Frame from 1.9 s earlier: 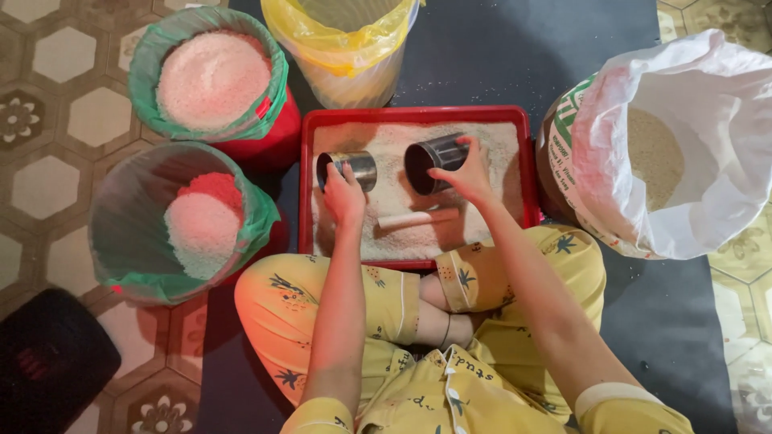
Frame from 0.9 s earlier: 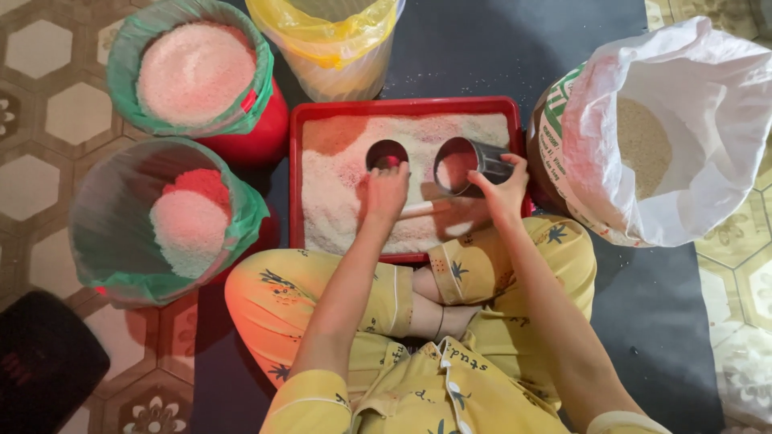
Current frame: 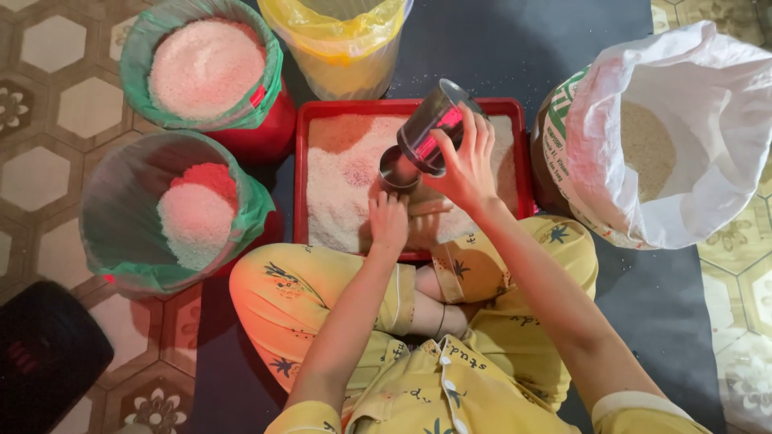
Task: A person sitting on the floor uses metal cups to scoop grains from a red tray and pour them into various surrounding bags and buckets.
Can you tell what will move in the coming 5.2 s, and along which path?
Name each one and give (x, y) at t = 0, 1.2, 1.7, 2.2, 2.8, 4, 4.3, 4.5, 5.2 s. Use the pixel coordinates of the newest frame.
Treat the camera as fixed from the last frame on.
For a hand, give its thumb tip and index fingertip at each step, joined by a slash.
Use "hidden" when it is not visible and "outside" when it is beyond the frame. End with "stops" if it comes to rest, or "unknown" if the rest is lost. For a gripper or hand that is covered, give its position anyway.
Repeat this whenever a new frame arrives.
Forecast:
small steel cup: (399, 168) (399, 168) (400, 170) (346, 174) (120, 293) (316, 151) (386, 162) (368, 168) (388, 162)
large steel cup: (439, 125) (484, 152) (476, 157) (482, 156) (477, 158) (477, 163) (483, 165) (485, 147) (471, 170)
left hand: (403, 200)/(405, 197) (416, 200)/(414, 180) (421, 194)/(386, 145) (377, 184)/(304, 159) (166, 292)/(83, 277) (340, 183)/(291, 103) (400, 163)/(362, 139) (380, 167)/(365, 156) (407, 170)/(398, 158)
right hand: (426, 168)/(435, 128) (479, 154)/(517, 147) (490, 156)/(512, 161) (500, 153)/(516, 158) (497, 157)/(506, 160) (486, 168)/(509, 161) (458, 181)/(499, 156) (455, 173)/(490, 142) (471, 168)/(501, 156)

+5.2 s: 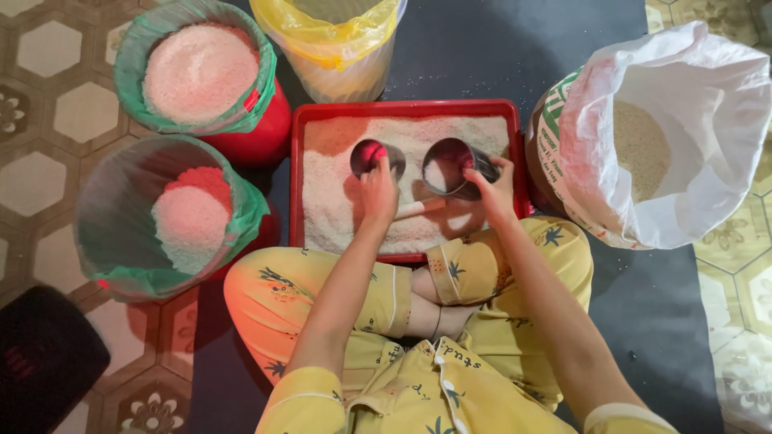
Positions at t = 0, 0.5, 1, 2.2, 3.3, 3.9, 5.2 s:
small steel cup: (378, 162) (399, 165) (399, 170) (399, 170) (368, 168) (101, 309) (230, 157)
large steel cup: (460, 169) (461, 143) (430, 117) (474, 158) (478, 156) stops
white leveling stick: (414, 209) (414, 209) (414, 209) (405, 155) (404, 209) stops
left hand: (397, 169)/(388, 157) (409, 181)/(413, 174) (392, 203)/(392, 193) (394, 163)/(396, 151) (388, 174)/(330, 151) (130, 284)/(41, 302) (264, 190)/(196, 106)
right hand: (460, 167)/(490, 154) (438, 171)/(481, 136) (418, 160)/(427, 123) (454, 190)/(475, 154) (457, 187)/(481, 151) (452, 181)/(477, 150) (456, 179)/(485, 146)

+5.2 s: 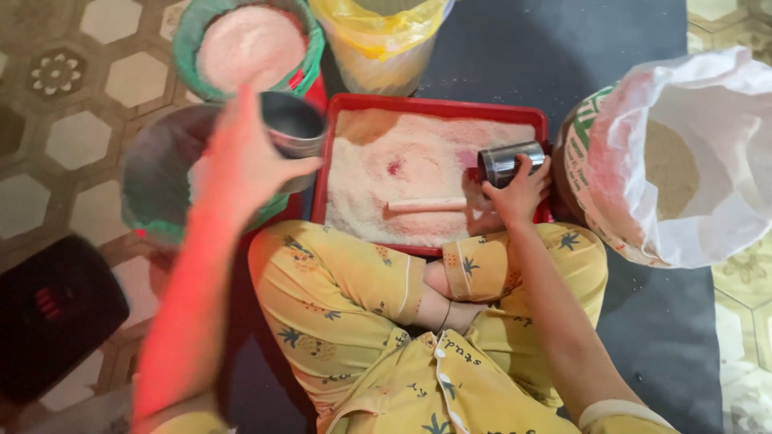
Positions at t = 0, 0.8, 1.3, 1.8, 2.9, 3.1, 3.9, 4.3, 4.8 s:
small steel cup: (289, 130) (389, 163) (413, 162) (430, 164) (427, 165) (427, 165) (433, 161) (413, 157) (144, 259)
large steel cup: (511, 164) (455, 148) (489, 168) (488, 131) (501, 168) stops
white leveling stick: (427, 205) (427, 205) (427, 205) (427, 205) (440, 181) (436, 135) (438, 208) stops
left hand: (314, 166)/(268, 80) (405, 179)/(399, 180) (433, 172)/(425, 164) (434, 187)/(441, 177) (423, 193)/(422, 177) (418, 156)/(422, 136) (450, 186)/(415, 134) (428, 176)/(381, 136) (168, 252)/(86, 239)
right hand: (486, 186)/(519, 156) (450, 189)/(451, 145) (478, 175)/(517, 159) (461, 169)/(503, 128) (477, 190)/(514, 162) (478, 187)/(515, 160) stops

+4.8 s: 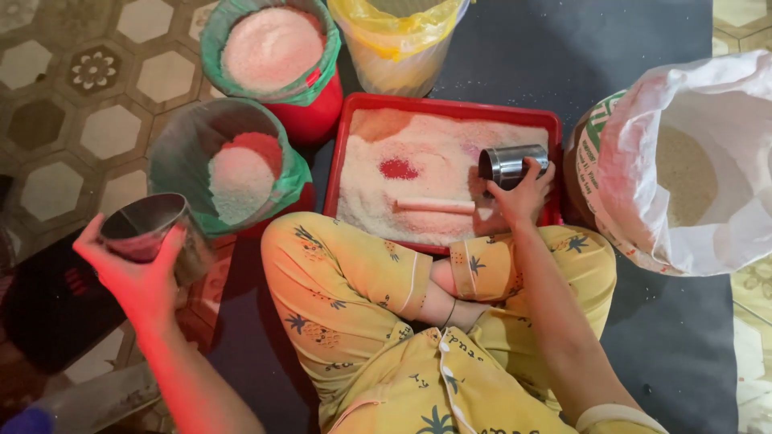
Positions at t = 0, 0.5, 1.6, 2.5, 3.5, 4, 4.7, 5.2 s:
small steel cup: (159, 239) (211, 215) (339, 122) (426, 164) (442, 160) stops
large steel cup: (514, 165) (514, 167) (514, 165) (479, 163) (496, 125) (482, 120) (525, 160) (525, 161)
white leveling stick: (434, 206) (434, 206) (434, 206) (434, 206) (434, 206) (434, 206) (462, 159) (455, 169)
left hand: (182, 234)/(109, 217) (235, 226)/(184, 188) (362, 148)/(322, 79) (446, 178)/(440, 174) (451, 187)/(448, 173) (429, 201)/(434, 199) (451, 171)/(448, 160) (445, 179)/(445, 168)
right hand: (491, 185)/(527, 158) (493, 185)/(529, 158) (491, 186)/(529, 157) (458, 184)/(487, 154) (469, 160)/(506, 120) (463, 161)/(483, 118) (498, 184)/(529, 154) (500, 184)/(530, 155)

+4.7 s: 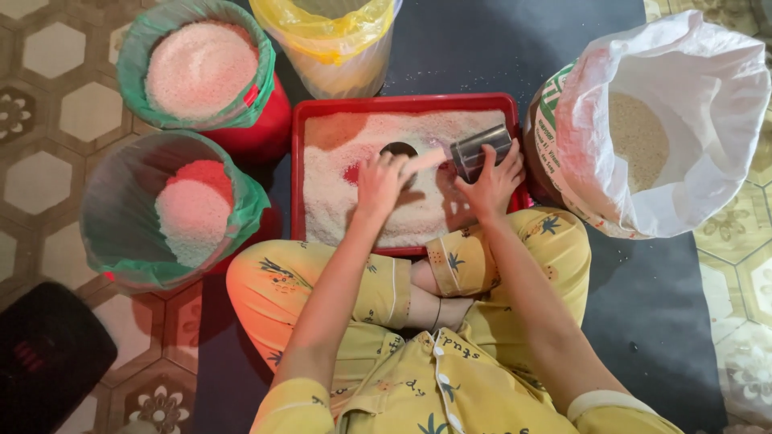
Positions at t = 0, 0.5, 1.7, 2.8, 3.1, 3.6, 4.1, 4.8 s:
small steel cup: (398, 160) (398, 160) (320, 192) (136, 232) (137, 234) (299, 142) (349, 161) (388, 176)
large steel cup: (481, 152) (482, 154) (481, 154) (483, 155) (483, 155) (485, 156) (483, 153) (442, 165)
white leveling stick: (417, 163) (413, 173) (408, 208) stops
left hand: (410, 173)/(406, 161) (406, 180)/(404, 169) (353, 207)/(279, 177) (152, 268)/(120, 208) (148, 265)/(124, 205) (328, 169)/(278, 110) (371, 168)/(359, 164) (395, 171)/(390, 171)
right hand: (459, 179)/(484, 146) (460, 179)/(485, 147) (458, 182)/(483, 149) (461, 177)/(488, 147) (461, 177)/(488, 149) (460, 178)/(489, 148) (458, 178)/(486, 144) (424, 179)/(452, 147)

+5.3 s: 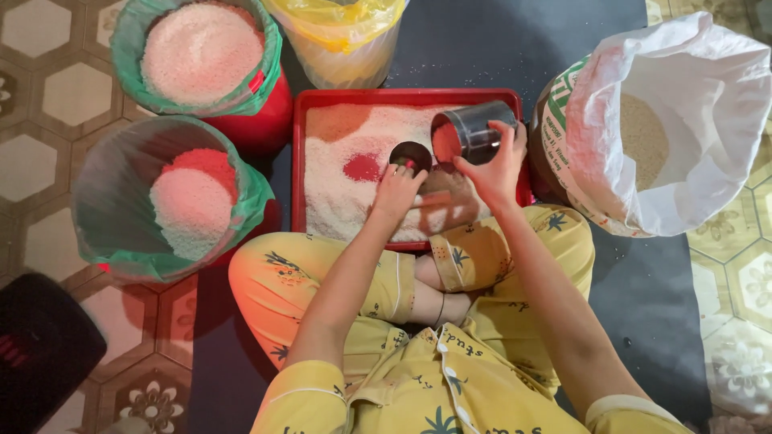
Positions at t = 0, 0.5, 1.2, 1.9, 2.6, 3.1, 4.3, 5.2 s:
small steel cup: (410, 162) (404, 165) (404, 165) (404, 165) (385, 159) (103, 311) (130, 211) (357, 159)
large steel cup: (473, 134) (442, 118) (483, 153) (485, 154) (481, 157) (482, 156) (481, 157) (488, 154)
white leveling stick: (423, 200) (423, 200) (415, 181) (419, 206) (411, 208) stops
left hand: (419, 180)/(423, 175) (396, 198)/(401, 196) (407, 194)/(401, 179) (414, 200)/(407, 177) (411, 174)/(358, 138) (128, 311)/(37, 310) (165, 231)/(103, 180) (383, 171)/(367, 152)
right hand: (451, 162)/(489, 125) (434, 163)/(443, 121) (460, 181)/(484, 149) (462, 180)/(490, 147) stops

